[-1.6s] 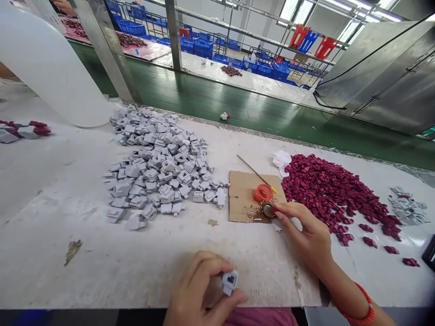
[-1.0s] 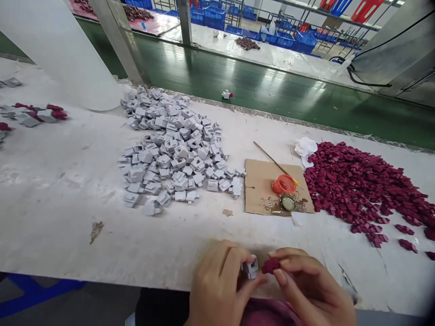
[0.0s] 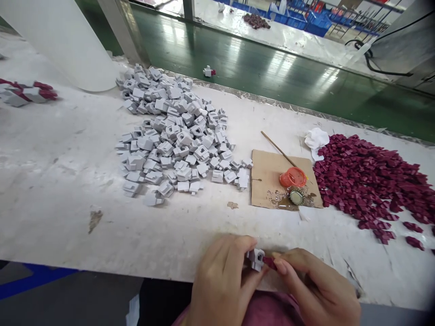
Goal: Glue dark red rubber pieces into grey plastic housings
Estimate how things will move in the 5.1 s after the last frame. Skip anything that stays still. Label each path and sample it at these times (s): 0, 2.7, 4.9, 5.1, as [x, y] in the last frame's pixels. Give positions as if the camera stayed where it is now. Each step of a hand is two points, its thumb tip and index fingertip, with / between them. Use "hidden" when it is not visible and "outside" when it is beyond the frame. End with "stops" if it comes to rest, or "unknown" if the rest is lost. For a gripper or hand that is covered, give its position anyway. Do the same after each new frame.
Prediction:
grey plastic housing: [256, 259] [215, 61] stops
dark red rubber piece: [270, 263] [219, 65] stops
left hand: [263, 259]/[255, 248] [264, 137]/[264, 132] unknown

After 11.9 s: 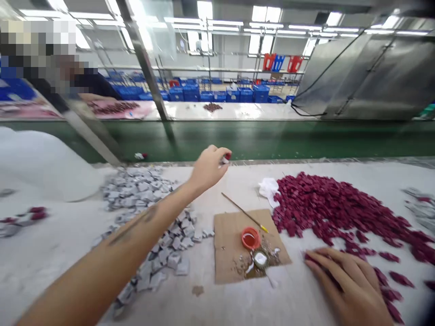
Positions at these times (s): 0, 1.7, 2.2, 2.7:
grey plastic housing: [224, 160] [181, 166] stops
dark red rubber piece: [228, 156] [185, 167] stops
dark red rubber piece: hidden [262, 262] [260, 260] [255, 319]
right hand: [317, 268]/[307, 253] [269, 261]/[263, 254] [268, 265]/[263, 257] outside/[254, 314]

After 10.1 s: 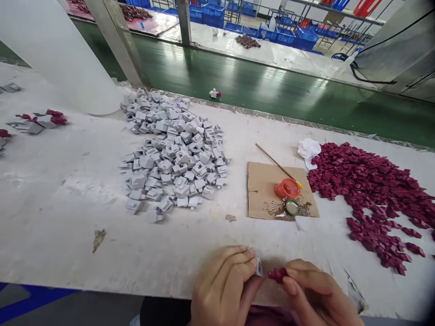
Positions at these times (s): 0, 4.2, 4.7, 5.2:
grey plastic housing: [258, 267] [241, 87] stops
dark red rubber piece: hidden [334, 250] [304, 208] [303, 214]
right hand: [285, 281]/[286, 278] [337, 252]/[332, 237] [313, 215]/[301, 206] [311, 228]/[304, 217]

